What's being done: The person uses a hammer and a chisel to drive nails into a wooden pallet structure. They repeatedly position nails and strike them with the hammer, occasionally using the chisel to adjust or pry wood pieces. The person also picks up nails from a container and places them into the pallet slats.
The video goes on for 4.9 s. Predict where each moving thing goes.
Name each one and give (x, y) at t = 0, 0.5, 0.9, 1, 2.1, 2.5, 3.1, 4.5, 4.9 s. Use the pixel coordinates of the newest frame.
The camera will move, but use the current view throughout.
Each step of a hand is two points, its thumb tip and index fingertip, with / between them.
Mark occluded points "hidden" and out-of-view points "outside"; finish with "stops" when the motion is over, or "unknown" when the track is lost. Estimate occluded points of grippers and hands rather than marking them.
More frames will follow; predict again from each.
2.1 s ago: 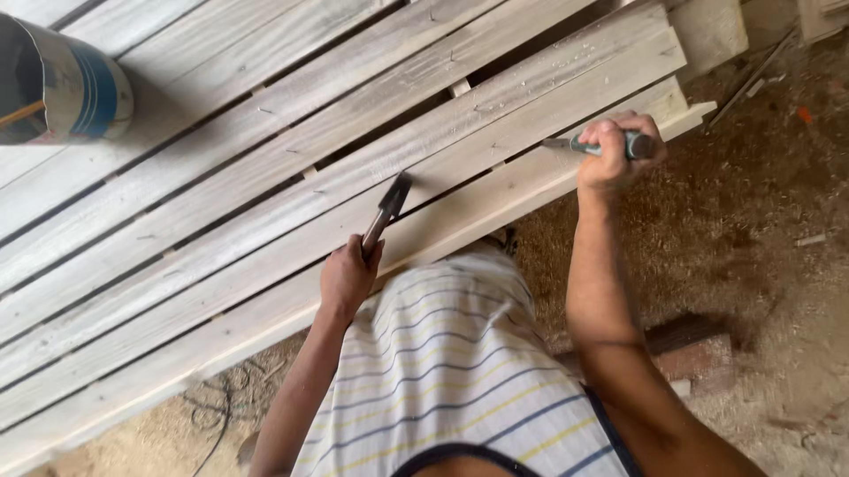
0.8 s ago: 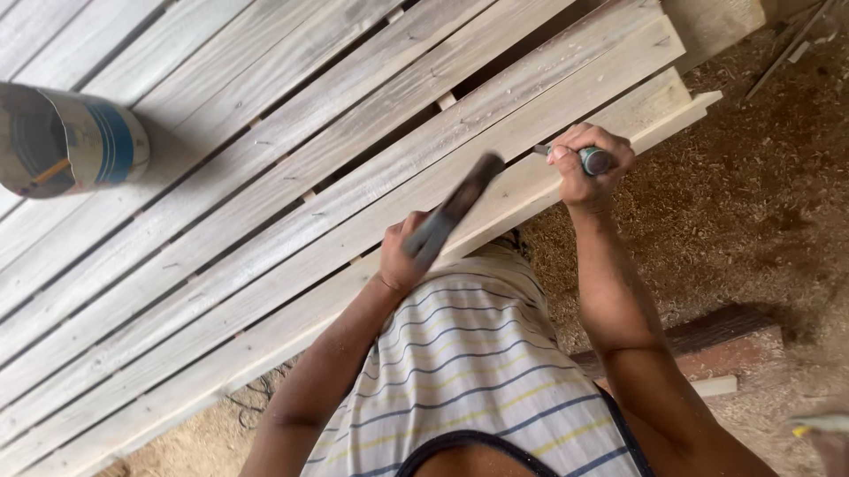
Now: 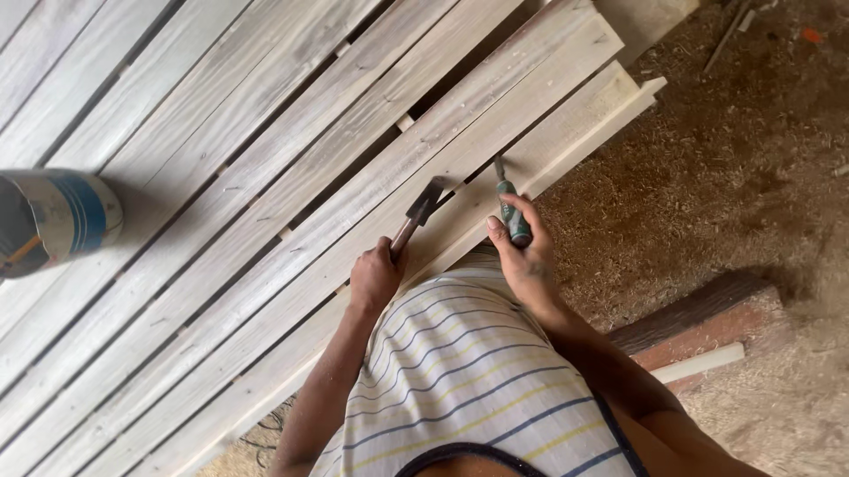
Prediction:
claw hammer with wooden handle: (417, 216) (402, 214) (395, 214) (394, 215) (395, 204) (490, 96) (555, 55) (543, 54) (435, 175)
green-handled chisel: (509, 205) (486, 203) (498, 172) (494, 167) (501, 150) (505, 151) (500, 153) (494, 142) (544, 162)
left hand: (404, 249)/(390, 255) (394, 244)/(380, 253) (386, 245)/(373, 255) (385, 246)/(371, 255) (393, 239)/(379, 245) (469, 141)/(460, 114) (528, 94)/(512, 92) (516, 94)/(496, 81) (411, 210)/(396, 205)
right hand: (493, 225)/(501, 207) (489, 205)/(475, 206) (495, 167)/(487, 172) (484, 166)/(482, 168) (485, 142)/(482, 149) (477, 157)/(477, 161) (472, 157)/(472, 167) (466, 147)/(466, 153) (541, 159)/(533, 168)

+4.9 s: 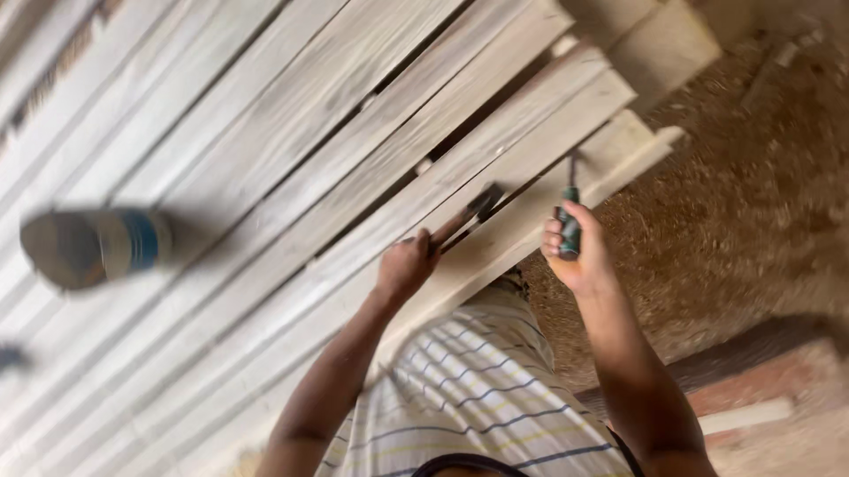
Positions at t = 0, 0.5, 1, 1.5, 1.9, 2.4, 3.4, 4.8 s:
claw hammer with wooden handle: (464, 216) (317, 374) (304, 415) (318, 397) (315, 402) (310, 410) (310, 410) (308, 417)
green-handled chisel: (570, 209) (429, 269) (338, 327) (322, 312) (315, 289) (295, 330) (303, 355) (292, 347)
left hand: (440, 248)/(426, 243) (329, 404)/(332, 420) (328, 432)/(335, 437) (340, 417)/(340, 425) (333, 428)/(339, 434) (329, 436)/(334, 444) (329, 437)/(331, 442) (328, 441)/(331, 452)
right hand: (567, 206)/(561, 214) (466, 294)/(450, 265) (365, 333)/(351, 309) (342, 319)/(334, 299) (313, 283)/(310, 270) (291, 326)/(302, 332) (311, 376)/(317, 370) (292, 358)/(303, 360)

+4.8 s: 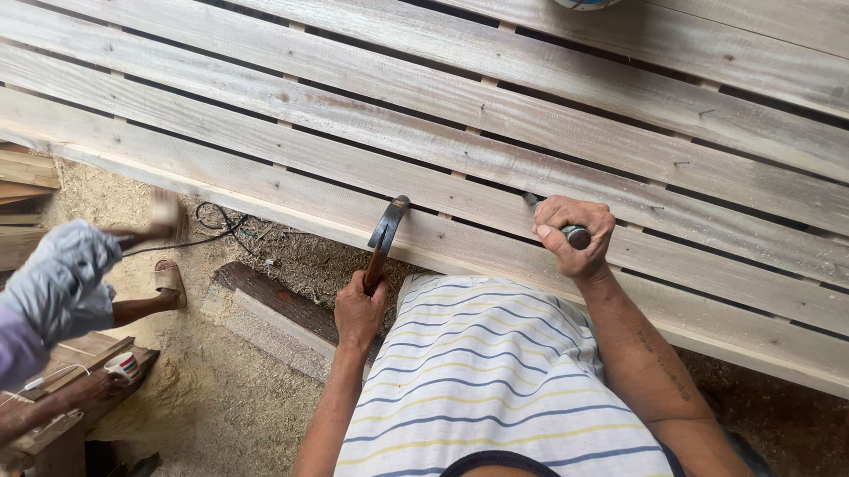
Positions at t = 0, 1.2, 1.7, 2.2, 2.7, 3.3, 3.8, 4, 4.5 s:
claw hammer with wooden handle: (383, 241) (399, 215) (400, 247) (434, 170) (425, 178) (425, 188) (428, 190) (430, 156) (434, 127)
green-handled chisel: (554, 221) (554, 217) (553, 216) (553, 213) (560, 219) (635, 194) (621, 191) (615, 201) (641, 192)
left hand: (384, 279)/(376, 288) (417, 262)/(409, 261) (432, 230)/(422, 225) (432, 212)/(421, 213) (427, 224)/(416, 225) (419, 228)/(403, 240) (423, 232)/(412, 244) (436, 216)/(424, 224) (438, 188)/(429, 199)
right hand: (542, 228)/(545, 240) (542, 230)/(549, 238) (540, 227)/(548, 231) (542, 218)/(549, 226) (548, 222)/(552, 232) (666, 209)/(658, 220) (640, 200)/(632, 214) (637, 209)/(628, 225) (660, 204)/(648, 215)

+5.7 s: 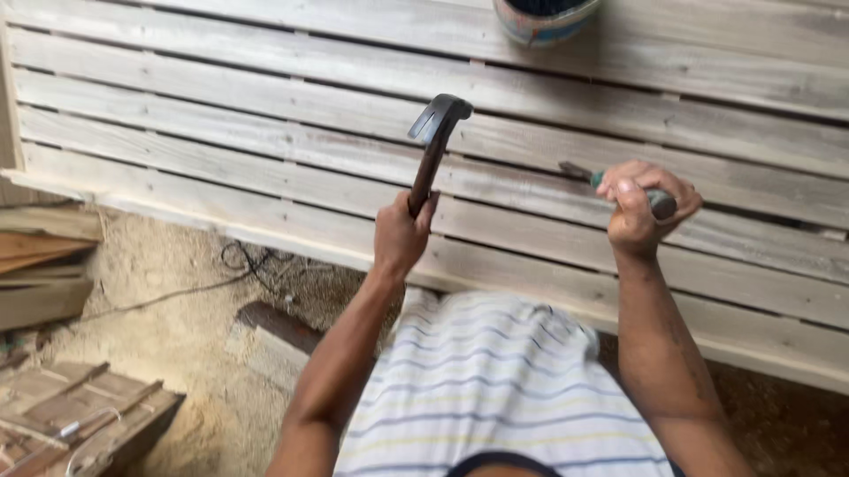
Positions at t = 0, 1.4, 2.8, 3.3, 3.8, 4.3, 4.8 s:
claw hammer with wooden handle: (434, 146) (512, 209) (502, 216) (524, 218) (605, 223) (565, 251) (557, 210)
green-handled chisel: (610, 184) (762, 301) (718, 279) (718, 281) stops
left hand: (433, 204)/(425, 214) (495, 242)/(472, 248) (496, 256)/(477, 270) (518, 268)/(507, 281) (577, 268)/(567, 255) (563, 266)/(548, 261) (534, 251)/(514, 255)
right hand: (629, 180)/(624, 197) (812, 317)/(795, 328) (714, 274)/(708, 284) (693, 280)/(701, 288) (702, 277)/(708, 283) stops

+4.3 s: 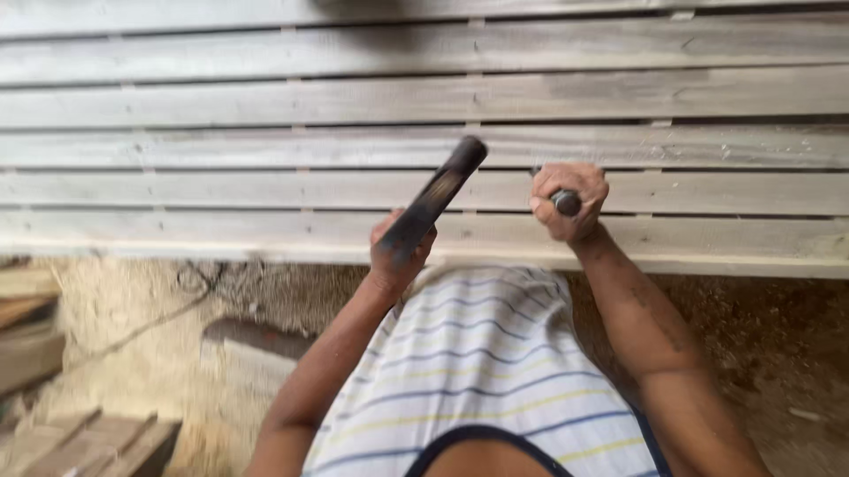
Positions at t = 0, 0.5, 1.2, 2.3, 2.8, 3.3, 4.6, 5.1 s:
claw hammer with wooden handle: (431, 201) (431, 163) (418, 175) (608, 229) (594, 168) (569, 174) (793, 157) (811, 159)
green-handled chisel: (557, 193) (556, 197) (796, 201) (744, 202) (745, 217) (731, 216) (764, 223) (843, 258)
left hand: (431, 215)/(420, 214) (417, 208)/(401, 217) (421, 220)/(411, 232) (612, 223)/(593, 210) (570, 205)/(550, 204) (542, 198)/(516, 200) (744, 184)/(717, 173) (794, 191)/(767, 184)
right hand: (534, 198)/(547, 202) (535, 195)/(545, 201) (824, 204)/(820, 211) (721, 195)/(729, 201) (705, 227)/(712, 241) (696, 228)/(710, 217) (725, 241)/(732, 246) (811, 273)/(830, 265)

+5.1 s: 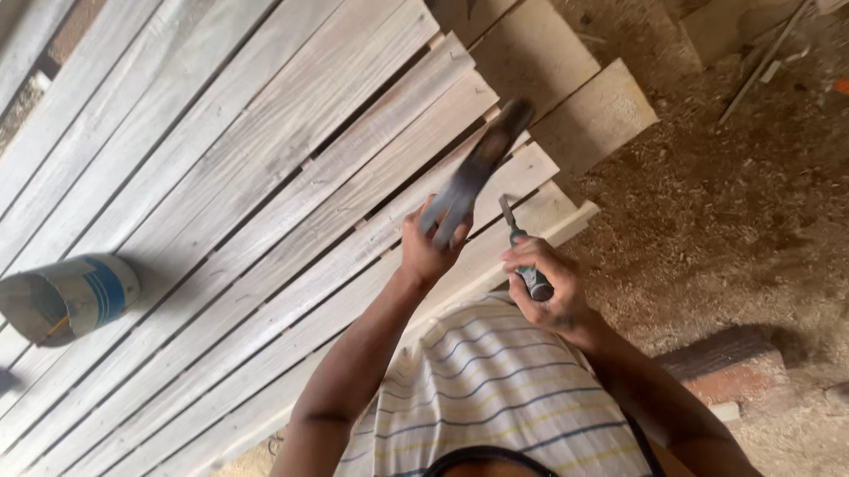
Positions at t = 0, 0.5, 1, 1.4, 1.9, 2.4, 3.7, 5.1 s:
claw hammer with wooden handle: (471, 179) (490, 148) (373, 292) (308, 365) (324, 370) (334, 379) (326, 375) (280, 360)
green-handled chisel: (523, 249) (540, 234) (506, 234) (367, 276) (300, 241) (274, 253) (255, 271) (265, 272)
left hand: (473, 212)/(463, 212) (468, 193)/(451, 199) (364, 323)/(356, 327) (310, 392)/(308, 403) (319, 401)/(315, 410) (327, 407)/(320, 417) (320, 405)/(314, 414) (290, 387)/(295, 392)
right hand: (513, 273)/(511, 265) (527, 239)/(543, 230) (513, 219)/(521, 218) (370, 264)/(378, 261) (302, 226)/(306, 227) (269, 230)/(278, 229) (247, 268)/(259, 270) (263, 270)/(273, 270)

